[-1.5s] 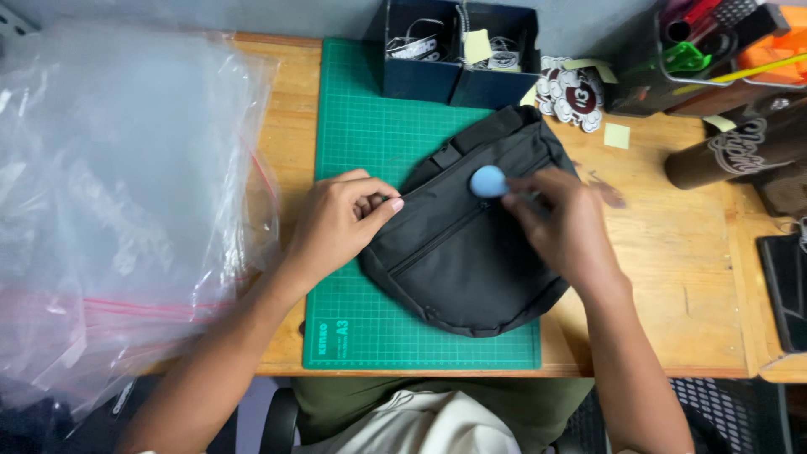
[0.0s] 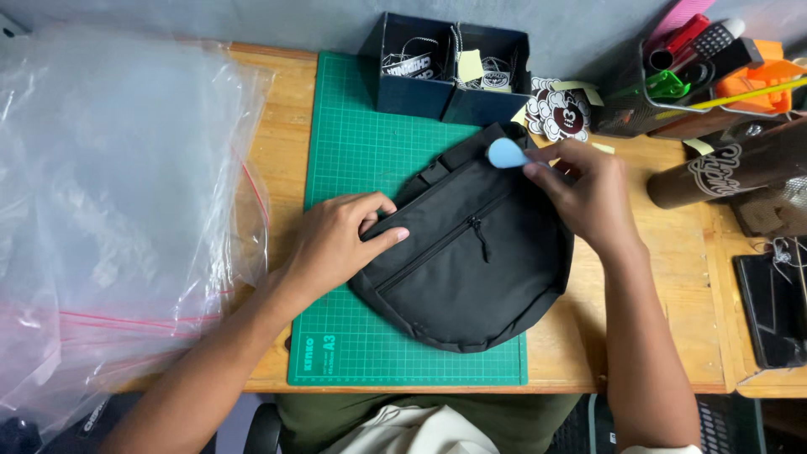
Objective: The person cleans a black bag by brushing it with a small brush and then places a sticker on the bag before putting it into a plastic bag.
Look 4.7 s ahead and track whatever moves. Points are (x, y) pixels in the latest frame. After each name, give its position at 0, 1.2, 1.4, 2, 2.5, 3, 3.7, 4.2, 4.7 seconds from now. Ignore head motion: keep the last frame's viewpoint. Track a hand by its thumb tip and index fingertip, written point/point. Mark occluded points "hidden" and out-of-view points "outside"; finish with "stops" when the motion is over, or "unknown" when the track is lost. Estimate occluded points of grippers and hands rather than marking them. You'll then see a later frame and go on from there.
black waist bag: (464, 246) (455, 243) (449, 246) (452, 242) (451, 245) (451, 245) (461, 232) stops
small light blue brush: (522, 156) (457, 200) (422, 239) (376, 253) (422, 309) (422, 298) (404, 222) (372, 237) (421, 283)
left hand: (400, 236)/(392, 216) (382, 196)/(388, 186) (380, 192)/(378, 187) (374, 183)/(365, 189) (373, 178)/(364, 185) (364, 177)/(359, 186) (347, 238)/(336, 253) (334, 221)/(339, 235) (347, 229)/(334, 248)
right hand: (526, 168)/(530, 156) (464, 212)/(462, 195) (434, 246)/(424, 230) (386, 254)/(373, 247) (434, 312)/(416, 310) (434, 301)/(417, 291) (418, 230)/(410, 220) (387, 239)/(375, 237) (435, 283)/(422, 278)

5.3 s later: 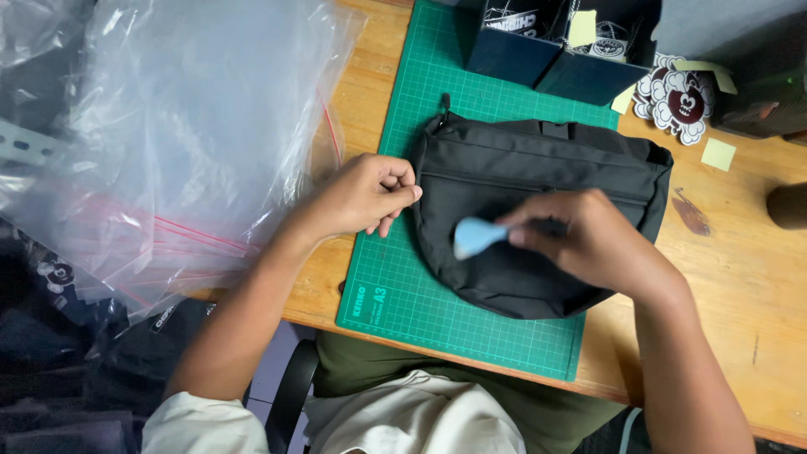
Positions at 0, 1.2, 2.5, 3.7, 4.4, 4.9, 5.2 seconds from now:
small light blue brush: (493, 233) (517, 236) (560, 299) (556, 241) (499, 255) (625, 217) (581, 241)
left hand: (421, 191)/(396, 207) (421, 196)/(397, 208) (422, 210)/(399, 212) (486, 302)/(470, 311) (476, 309)/(466, 308) stops
right hand: (511, 240)/(495, 229) (533, 244)/(521, 233) (581, 308)/(575, 308) (577, 261)/(574, 262) (516, 264)/(507, 264) (643, 233)/(635, 227) (601, 259)/(598, 276)

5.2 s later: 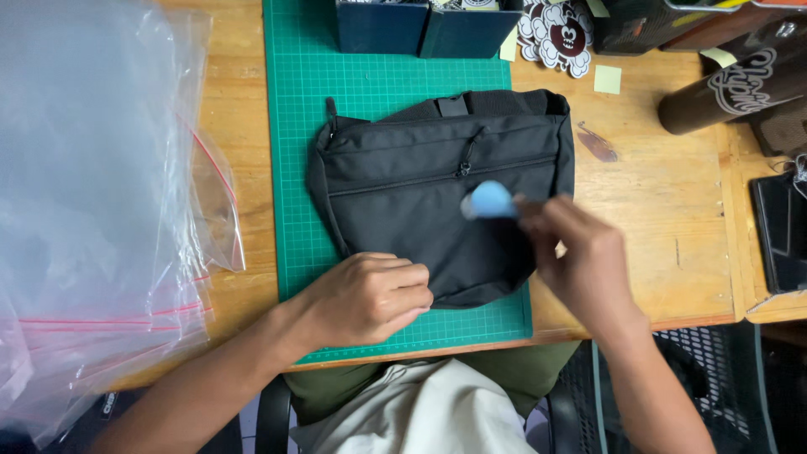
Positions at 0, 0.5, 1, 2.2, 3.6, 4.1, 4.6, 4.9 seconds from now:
black waist bag: (443, 195) (442, 196) (435, 196) (438, 197) (425, 191) stops
small light blue brush: (504, 206) (506, 238) (551, 224) (627, 145) (568, 185) (560, 221) (505, 273) (565, 198)
left hand: (423, 300)/(410, 310) (431, 301)/(425, 305) (417, 296)/(426, 307) (425, 296)/(409, 311) (464, 295)/(445, 261) (465, 284)/(487, 281) (464, 294)/(449, 314) (468, 289)/(470, 292)
right hand: (527, 218)/(527, 236) (530, 253)/(522, 263) (578, 228)/(561, 224) (642, 165)/(628, 160) (591, 200)/(583, 187) (580, 223)/(572, 226) (520, 272)/(511, 270) (587, 203)/(581, 200)

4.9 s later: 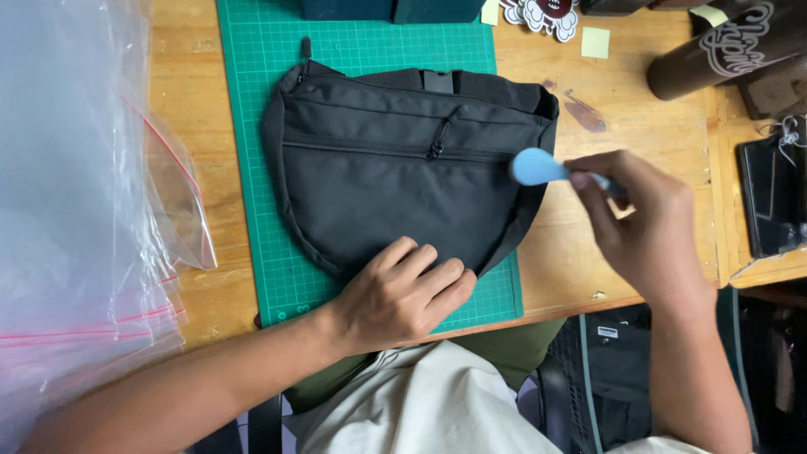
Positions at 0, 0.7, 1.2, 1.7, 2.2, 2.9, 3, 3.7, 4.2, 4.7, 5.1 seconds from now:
small light blue brush: (556, 172) (562, 159) (559, 172) (538, 191) (571, 168) (585, 163) (593, 172) (523, 178) (476, 103) (449, 117) (518, 127)
left hand: (458, 274)/(460, 276) (480, 283)/(435, 286) (479, 289)/(438, 285) (487, 298)/(463, 226) (486, 308)/(483, 237) (485, 306)/(467, 229) (486, 308)/(468, 228) (491, 308)/(470, 233) (491, 316)/(469, 234) (489, 313)/(466, 229) (396, 181)/(385, 191)
right hand: (579, 176)/(573, 173) (580, 157)/(578, 160) (580, 178)/(578, 180) (556, 202)/(555, 204) (588, 168)/(585, 167) (596, 159)/(603, 167) (612, 168)/(610, 173) (538, 183)/(533, 181) (492, 105)/(486, 98) (461, 117)/(462, 117) (540, 127)/(529, 124)

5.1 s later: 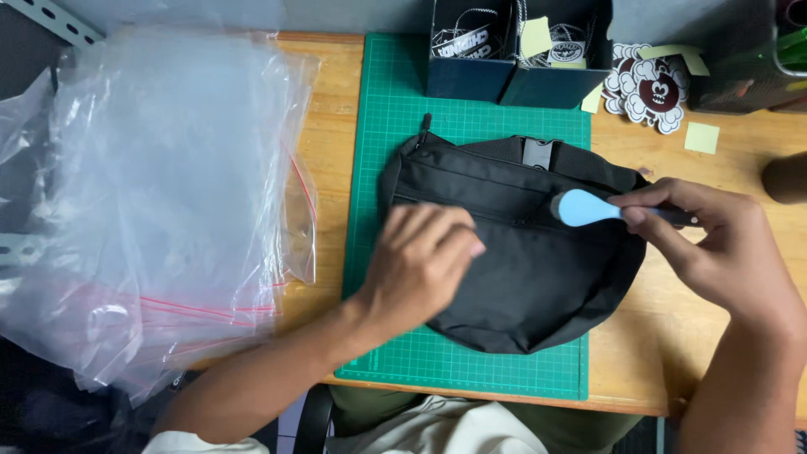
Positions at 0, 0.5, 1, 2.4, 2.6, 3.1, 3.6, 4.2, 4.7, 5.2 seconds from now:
black waist bag: (511, 240) (507, 239) (512, 219) (525, 227) (539, 237) (539, 245) (509, 234) (498, 236) (530, 248) (565, 259)
small light blue brush: (605, 211) (650, 230) (683, 204) (790, 122) (776, 125) (681, 173) (686, 181) (679, 200) (737, 178) (683, 191)
left hand: (481, 240)/(470, 247) (425, 185)/(395, 153) (429, 188)/(399, 156) (660, 221)/(634, 178) (652, 191)/(661, 162) (632, 208)/(662, 175) (587, 189)/(619, 114) (572, 222)/(599, 156) (618, 224)/(658, 182) (681, 169)/(689, 166)
right hand: (628, 214)/(617, 209) (677, 235)/(667, 235) (705, 209)/(696, 205) (803, 138)/(794, 126) outside/(784, 134) (694, 165)/(700, 164) (695, 176)/(701, 181) (683, 193)/(691, 193) (731, 166)/(757, 167) (671, 183)/(691, 189)

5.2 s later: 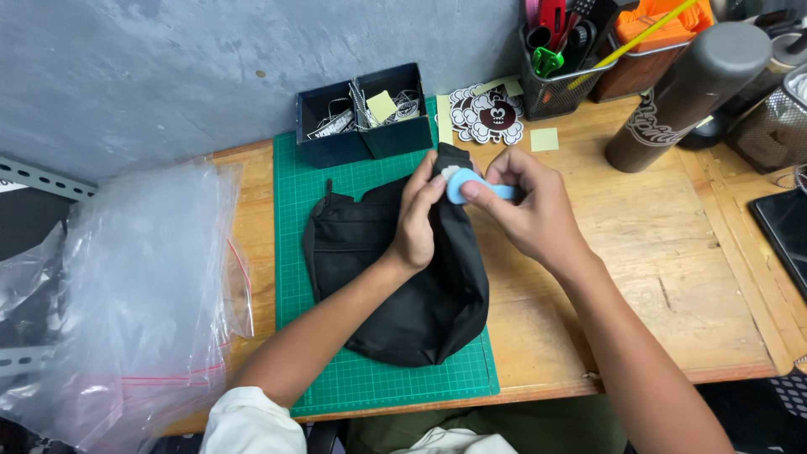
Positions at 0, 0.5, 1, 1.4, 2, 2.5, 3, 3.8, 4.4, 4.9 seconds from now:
black waist bag: (398, 265) (400, 255) (392, 262) (401, 261) (408, 264) (410, 263) (393, 261) (400, 260) (393, 250) (381, 254)
small light blue brush: (479, 189) (501, 182) (449, 236) (518, 159) (509, 165) (482, 242) (468, 231) (461, 248) (447, 331) (454, 315)
left hand: (442, 176)/(455, 171) (439, 151)/(437, 181) (448, 161)/(436, 177) (469, 161)/(452, 174) (454, 154)/(455, 182) (453, 158)/(454, 186) (426, 145)/(439, 172) (446, 152)/(439, 143) (430, 314)/(424, 318) (412, 280)/(408, 311)
right hand: (464, 186)/(488, 186) (493, 181)/(505, 191) (442, 248)/(460, 237) (505, 153)/(514, 169) (487, 172)/(497, 188) (480, 245)/(498, 259) (466, 238)/(477, 247) (450, 253)/(501, 259) (440, 338)/(486, 348) (446, 321)/(469, 336)

